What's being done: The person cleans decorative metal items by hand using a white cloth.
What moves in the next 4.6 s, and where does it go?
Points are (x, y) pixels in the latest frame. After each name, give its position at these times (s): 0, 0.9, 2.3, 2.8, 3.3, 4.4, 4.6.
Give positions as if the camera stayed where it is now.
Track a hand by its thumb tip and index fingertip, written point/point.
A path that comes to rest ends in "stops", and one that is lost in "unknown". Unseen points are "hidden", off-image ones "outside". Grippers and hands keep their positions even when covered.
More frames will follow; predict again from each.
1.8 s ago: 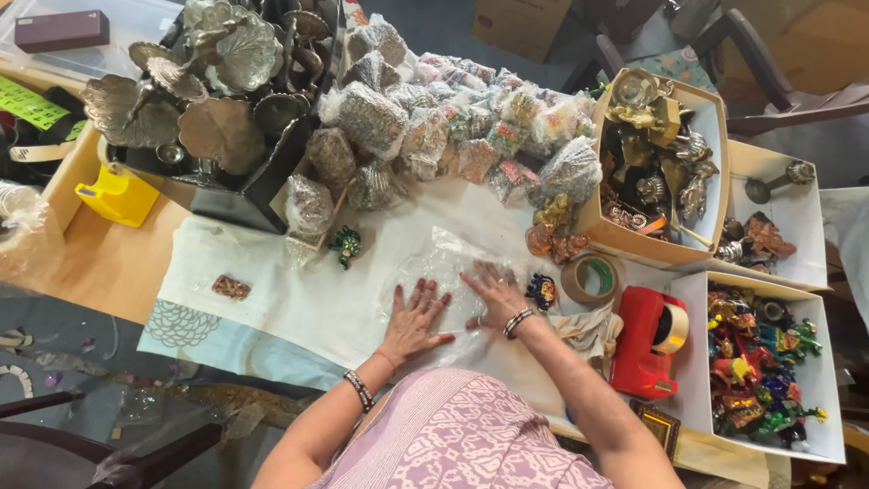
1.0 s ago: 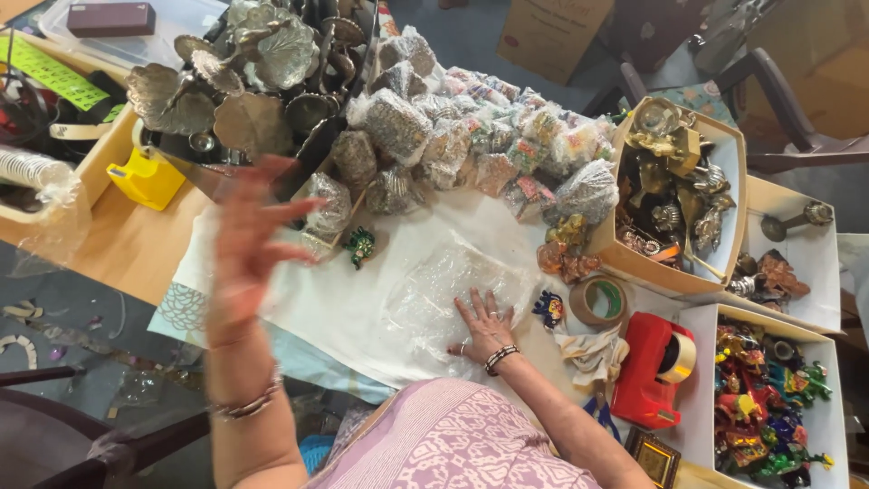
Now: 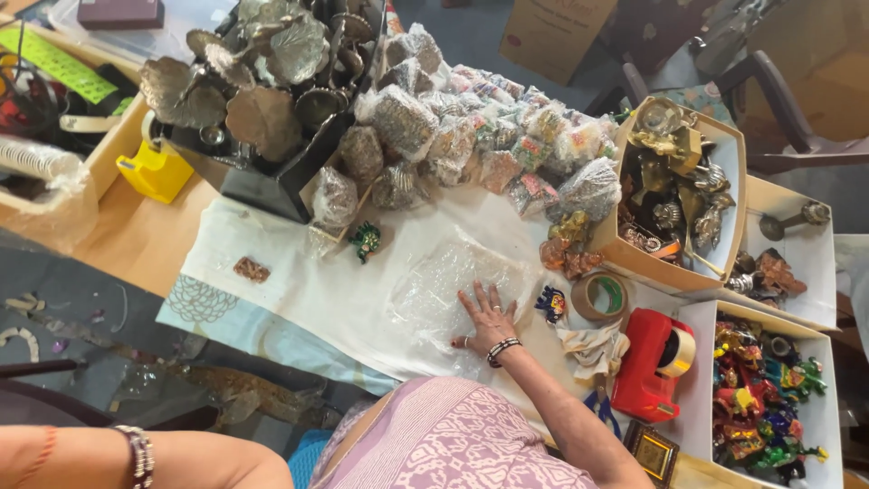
clear bubble wrap sheet: (452, 299) (466, 295) (478, 293) (487, 297) (492, 283) (479, 254) (477, 262)
left hand: outside (441, 334)/(453, 285) (487, 285)/(504, 255) (487, 282)/(504, 254) (487, 281)/(502, 252) (475, 310)/(488, 270) (467, 307)/(481, 271)
right hand: (453, 348)/(460, 292) (462, 346)/(484, 303) (512, 271)/(528, 251) (575, 265)/(576, 268) (469, 309)/(476, 286) (482, 303)/(495, 276) (479, 315)/(489, 290)

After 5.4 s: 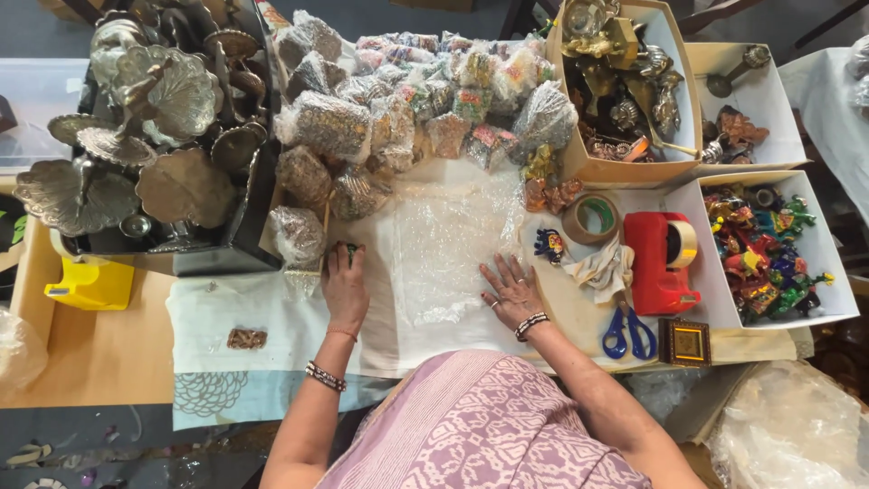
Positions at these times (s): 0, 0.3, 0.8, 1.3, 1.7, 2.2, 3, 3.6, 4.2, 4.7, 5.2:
left hand: (355, 275)/(361, 248) (422, 268)/(411, 238) (458, 313)/(458, 275) (470, 289)/(466, 252) (470, 289)/(467, 253) (471, 288)/(468, 251) (475, 252)/(471, 215) (474, 252)/(463, 216) (472, 257)/(462, 218) (464, 259)/(452, 222) (459, 267)/(441, 226)

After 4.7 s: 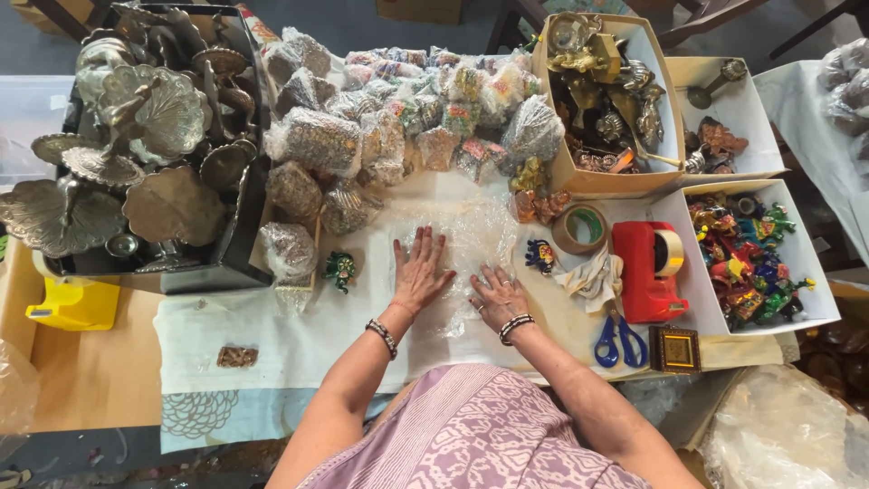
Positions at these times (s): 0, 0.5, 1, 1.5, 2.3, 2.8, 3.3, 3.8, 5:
left hand: (454, 273)/(442, 236) (450, 281)/(431, 241) (455, 280)/(441, 240) (475, 319)/(470, 292) (467, 315)/(466, 291) (438, 298)/(434, 265) (444, 296)/(441, 265) (447, 291)/(440, 257) (449, 298)/(437, 261)
right hand: (471, 300)/(472, 277) (479, 306)/(475, 277) (487, 317)/(487, 290) (488, 315)/(486, 288) (496, 318)/(499, 292) (495, 314)/(501, 285) (494, 318)/(497, 294) (490, 320)/(500, 297) (469, 303)/(474, 273)

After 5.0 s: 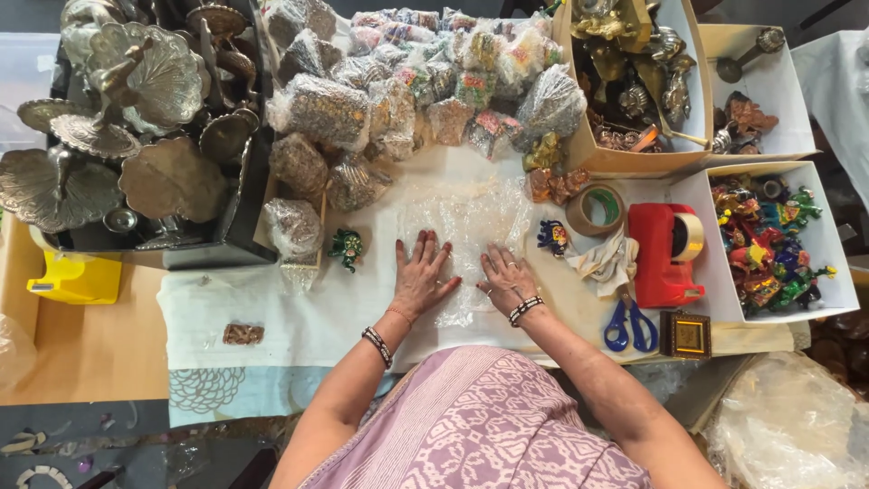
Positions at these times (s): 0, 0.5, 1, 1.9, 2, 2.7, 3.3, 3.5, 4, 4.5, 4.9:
clear bubble wrap sheet: (462, 250) (461, 249) (461, 244) (463, 244) (463, 244) (463, 244) (463, 244) (471, 251) (454, 274) stops
brass leaf-shaped dish: (606, 71) (606, 71) (606, 71) (606, 71) (606, 71) (606, 71) (606, 71) (606, 71) (606, 71) (606, 71) (621, 63)
left hand: (459, 280)/(447, 242) (459, 280)/(448, 241) (459, 280)/(448, 240) (460, 279)/(448, 240) (459, 278)/(448, 239) (477, 288)/(474, 252) (481, 291)/(478, 255) (481, 282)/(472, 257) (489, 286)/(477, 255) (495, 285)/(483, 259) (495, 285)/(486, 259)
right hand: (479, 285)/(484, 254) (474, 276)/(485, 250) (471, 256)/(479, 217) (486, 297)/(485, 264) (487, 297)/(486, 267) (484, 294)/(483, 263) (509, 304)/(509, 273) (538, 295)/(537, 276) (609, 156)/(602, 152) (584, 92)/(586, 94) (624, 93)/(621, 96)

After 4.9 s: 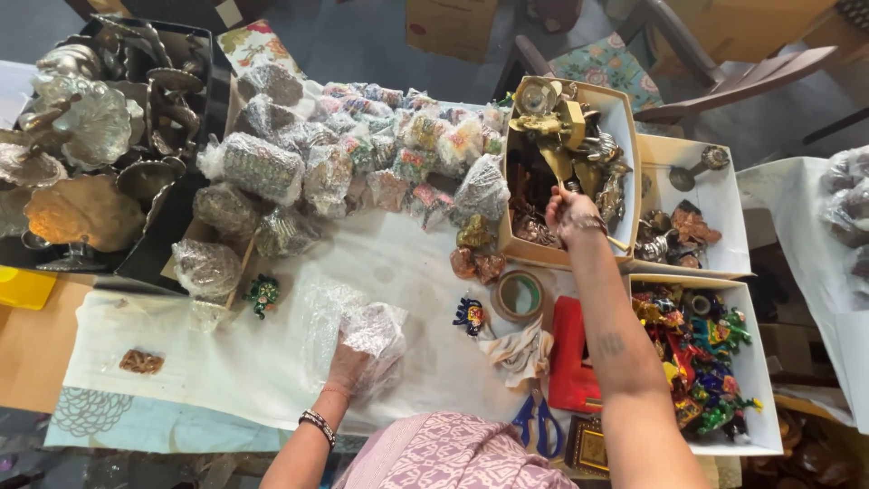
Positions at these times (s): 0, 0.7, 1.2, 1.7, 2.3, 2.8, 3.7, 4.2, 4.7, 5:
clear bubble wrap sheet: (357, 336) (359, 341) (321, 343) (360, 343) (352, 326) (354, 327) (348, 331) stops
brass leaf-shaped dish: (557, 160) (561, 337) (359, 349) (456, 341) (410, 333) (382, 321) (384, 317) (389, 325) (385, 326) (379, 326)
left hand: (393, 354)/(391, 326) (394, 358)/(394, 332) (385, 363)/(388, 334) (385, 372)/(381, 331) (387, 354)/(391, 312) (349, 407)/(361, 376) (352, 410)/(365, 378) (352, 411)/(366, 379) (311, 417)/(335, 379) (310, 371)/(313, 363)
right hand: (562, 188)/(556, 190) (490, 367)/(477, 375) (398, 405)/(401, 413) (460, 384)/(462, 393) (430, 394)/(420, 404) (405, 362)/(401, 375) (406, 356)/(423, 364) (410, 366)/(424, 370) (418, 369)/(428, 370) (399, 365)/(406, 362)

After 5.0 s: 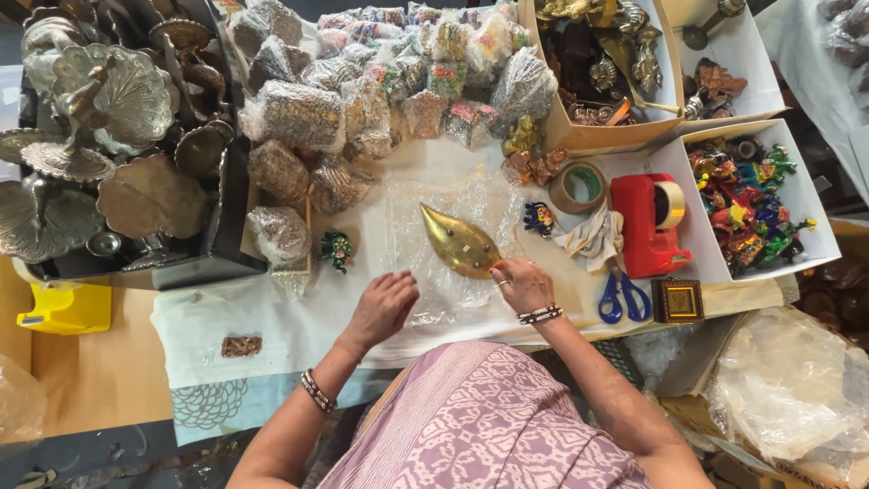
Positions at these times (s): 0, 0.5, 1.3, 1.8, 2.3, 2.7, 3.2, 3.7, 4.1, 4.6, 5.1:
clear bubble wrap sheet: (448, 250) (448, 247) (466, 221) (463, 223) (456, 219) (452, 231) (448, 234) (465, 240) stops
left hand: (415, 300)/(414, 292) (406, 307)/(405, 300) (483, 278)/(489, 259) (480, 268)/(486, 241) (467, 262)/(480, 239) (458, 257)/(445, 228) (397, 208)/(364, 198) (432, 208)/(431, 205) (455, 246)/(447, 226) (459, 258)/(446, 222) (463, 260)/(461, 225)
right hand: (494, 271)/(497, 268) (470, 305)/(473, 300) (497, 243)/(497, 249) (509, 206)/(520, 198) (488, 215)/(495, 210) (468, 264)/(466, 262) (472, 273)/(461, 266) (474, 273)/(455, 253) (473, 279)/(456, 255) (470, 273)/(463, 267) (500, 264)/(507, 229)

